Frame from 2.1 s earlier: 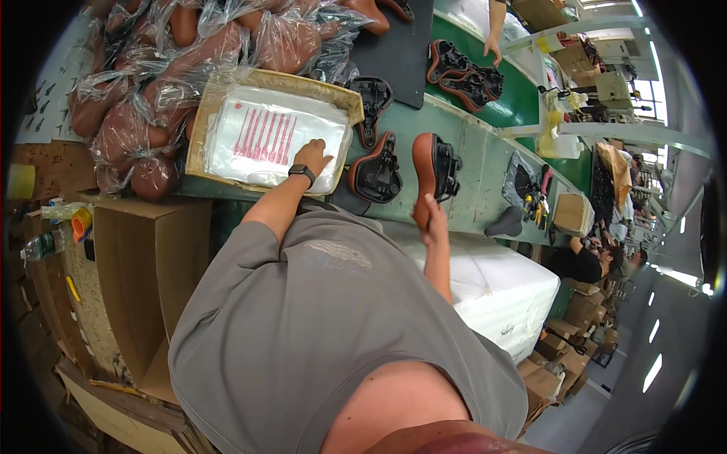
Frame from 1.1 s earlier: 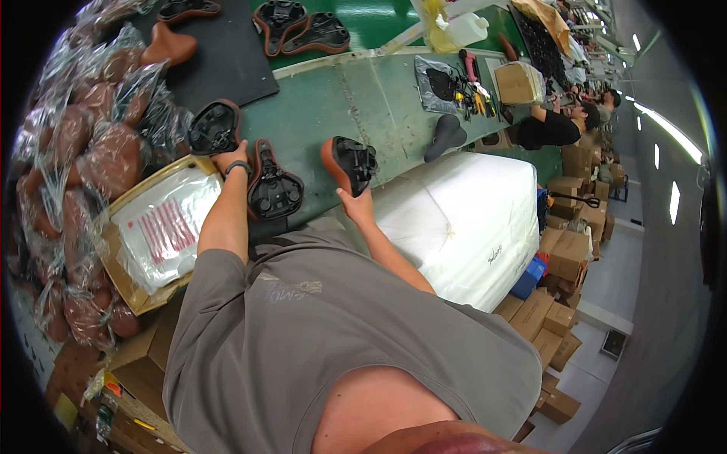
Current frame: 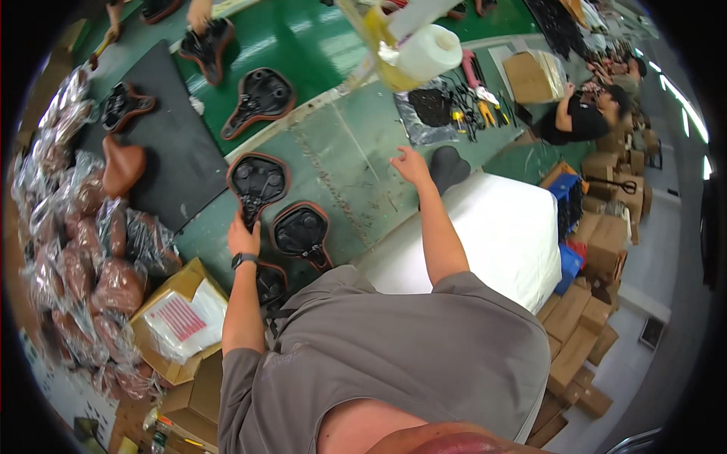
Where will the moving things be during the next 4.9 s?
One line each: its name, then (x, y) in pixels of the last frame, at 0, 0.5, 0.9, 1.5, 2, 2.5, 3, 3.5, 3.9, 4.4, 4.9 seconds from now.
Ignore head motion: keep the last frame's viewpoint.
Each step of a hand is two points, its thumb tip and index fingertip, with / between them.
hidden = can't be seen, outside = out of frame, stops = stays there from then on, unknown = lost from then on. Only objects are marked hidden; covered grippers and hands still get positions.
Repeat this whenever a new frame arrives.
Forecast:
brown bicycle saddle: (258, 184) (254, 189) (254, 189) (258, 184) (268, 170) (275, 160) (276, 161) (277, 158) (277, 157) (263, 181) (223, 298)
black metal saddle rail: hidden hidden hidden (457, 115) (359, 163) (337, 157) (320, 176) (312, 164) (385, 166) (379, 148) (379, 148)
left hand: (260, 226)/(238, 208) (253, 233)/(234, 213) (253, 232)/(232, 216) (261, 214)/(238, 199) (269, 199)/(246, 176) (271, 183)/(253, 164) (271, 183)/(253, 163) (271, 181)/(254, 161) (271, 182)/(253, 165) (296, 217)/(272, 208) (221, 293)/(217, 294)
right hand: (392, 159)/(402, 148) (466, 126)/(481, 119) (460, 122)/(481, 119) (465, 118)/(463, 114) (365, 154)/(349, 152) (333, 148)/(339, 145) (301, 169)/(316, 162) (303, 162)/(314, 155) (384, 145)/(389, 152) (285, 205)/(292, 191) (281, 300)/(255, 314)

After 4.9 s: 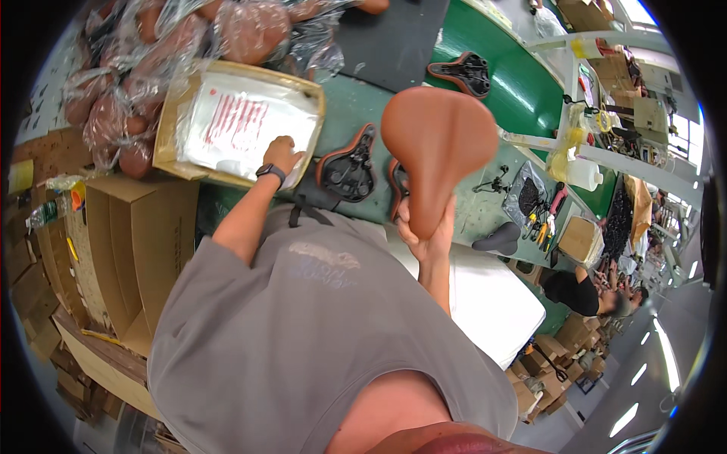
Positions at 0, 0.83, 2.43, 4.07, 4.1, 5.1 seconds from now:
brown bicycle saddle: (399, 182) (399, 182) (418, 185) (274, 191) (270, 192) (279, 187)
brown bicycle saddle: (437, 148) (270, 127) outside hidden hidden hidden
clear plastic bag: (244, 123) (222, 126) outside hidden hidden hidden
left hand: (304, 146)/(296, 144) (252, 145)/(258, 147) (144, 3)/(135, 7) (287, 181)/(298, 95) (277, 174)/(291, 98) (287, 179)/(269, 104)
right hand: (458, 197)/(411, 185) (263, 167)/(271, 150) (399, 210)/(428, 214) (340, 218)/(272, 223) (338, 219)/(269, 227) (337, 211)/(272, 216)

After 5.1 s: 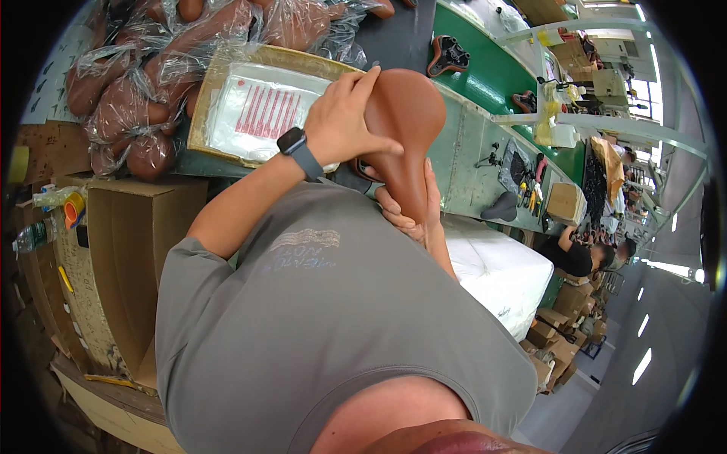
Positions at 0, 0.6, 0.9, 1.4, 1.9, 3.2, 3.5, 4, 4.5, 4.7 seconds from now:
brown bicycle saddle: (401, 131) (481, 153) (435, 160) (434, 161) (433, 150) (362, 123) (372, 80) (124, 0) (135, 12) (135, 12)
brown bicycle saddle: (366, 170) (366, 170) (366, 170) (366, 170) (366, 170) (366, 170) (366, 170) (366, 170) (386, 152) (386, 166)
clear plastic bag: (264, 113) (264, 113) (264, 113) (264, 113) (277, 115) (267, 96) (370, 67) (122, 2) (135, 12) (135, 12)
left hand: (394, 130)/(375, 68) (321, 129)/(308, 111) (294, 129)/(280, 116) (308, 132)/(295, 116) (285, 116)/(277, 122) (273, 86)/(282, 91) (335, 144)/(327, 143) (120, 25)/(121, 28) (332, 122)/(325, 119) (333, 130)/(327, 129)
right hand: (430, 157)/(370, 170) (445, 187)/(446, 176) (414, 200)/(420, 191) (400, 195)/(415, 172) (398, 188)/(408, 172) (364, 177)/(371, 135) (359, 118)/(372, 97) (383, 109)/(409, 101) (398, 178)/(418, 159) (385, 197)/(410, 179)

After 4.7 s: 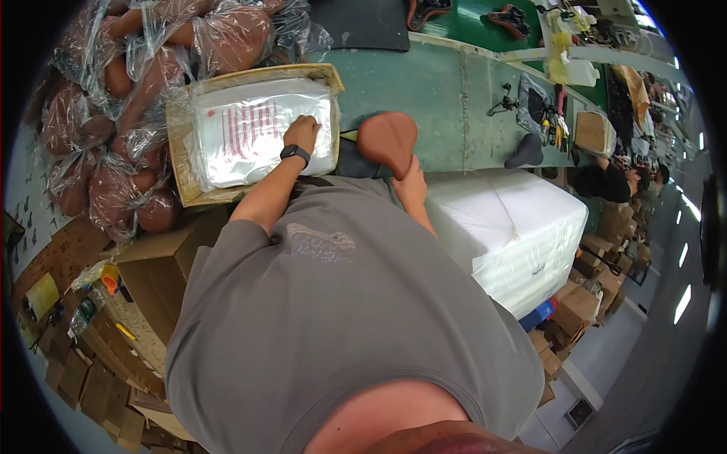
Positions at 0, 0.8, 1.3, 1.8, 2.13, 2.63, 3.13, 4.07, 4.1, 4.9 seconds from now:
brown bicycle saddle: (389, 141) (275, 126) (300, 130) (87, 83) (52, 113) (65, 102) stops
brown bicycle saddle: hidden hidden outside outside outside (396, 11) (426, 127) stops
brown bicycle saddle: outside outside outside outside outside outside (360, 25) (370, 89) stops
brown bicycle saddle: outside outside outside outside outside outside outside (449, 109) (448, 110) (488, 134)
brown bicycle saddle: hidden hidden hidden outside outside outside outside (405, 34) (406, 39) (385, 50)
clear plastic bag: (259, 132) (235, 147) (245, 145) (95, 89) (52, 115) (65, 102) stops
left hand: (319, 125)/(313, 125) (255, 171)/(261, 165) (269, 179)/(276, 178) (94, 130)/(105, 109) (62, 132)/(50, 146) outside (372, 27)/(392, 13) (377, 31)/(388, 21) (377, 39)/(387, 30) (319, 131)/(311, 129)
right hand: (394, 178)/(416, 153) (304, 157)/(295, 146) (333, 166)/(332, 120) (339, 11)/outside outside (404, 34)/(400, 39) outside (443, 127)/(453, 134) (444, 127)/(453, 135) (474, 213)/(452, 169)

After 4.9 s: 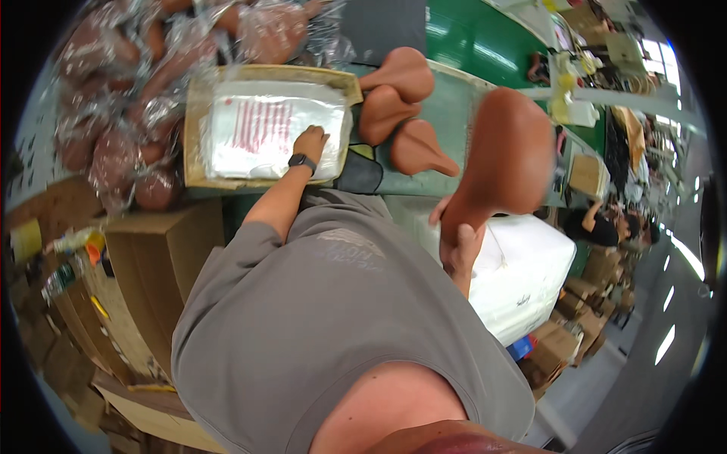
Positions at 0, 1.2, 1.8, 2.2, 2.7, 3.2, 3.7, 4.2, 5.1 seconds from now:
brown bicycle saddle: (385, 112) (385, 112) (385, 112) (385, 112) (385, 112) (385, 112) (396, 121) (430, 159) (385, 169)
brown bicycle saddle: (503, 161) (356, 89) (401, 87) (370, 60) outside outside hidden hidden hidden
clear plastic bag: (273, 128) (220, 137) (298, 136) (339, 35) outside outside hidden hidden hidden
left hand: (336, 136)/(328, 131) (215, 171)/(215, 167) (254, 141)/(264, 139) (334, 105)/(333, 104) (333, 9)/(323, 13) outside (321, 143)/(322, 136) (335, 136)/(331, 130) (309, 124)/(309, 128)
right hand: (480, 229)/(463, 189) (354, 154)/(324, 130) (380, 146)/(368, 124) (354, 129)/(375, 82) (345, 22)/(359, 1) (397, 104)/(427, 98) (377, 106)/(420, 91) (430, 187)/(443, 180) (393, 195)/(405, 177)

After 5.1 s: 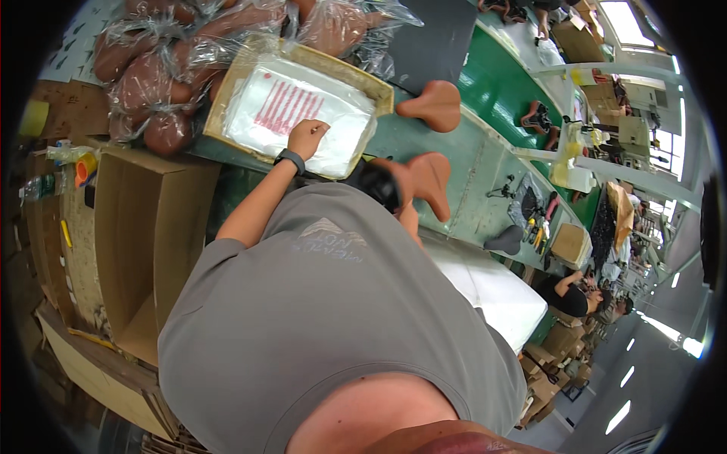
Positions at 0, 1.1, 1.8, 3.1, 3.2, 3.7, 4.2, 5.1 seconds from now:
brown bicycle saddle: (429, 182) (429, 182) (429, 182) (397, 205) (398, 200) (322, 113) (387, 117) outside
brown bicycle saddle: (384, 185) (351, 137) outside hidden hidden hidden hidden hidden
clear plastic bag: (295, 113) (290, 98) outside hidden hidden hidden hidden hidden
clear plastic bag: hidden hidden (307, 117) (307, 117) (295, 116) (274, 112) (290, 118) outside
left hand: (326, 124)/(324, 129) (333, 116)/(332, 113) outside (347, 139)/(341, 138) (337, 129)/(336, 131) (305, 149)/(309, 146) (286, 119)/(288, 126) outside
right hand: (387, 211)/(402, 196) (372, 181)/(390, 130) (463, 143)/(486, 127) (401, 214)/(385, 214) (397, 208)/(383, 207) (328, 154)/(321, 134) (378, 180)/(374, 144) (411, 96)/(433, 124)

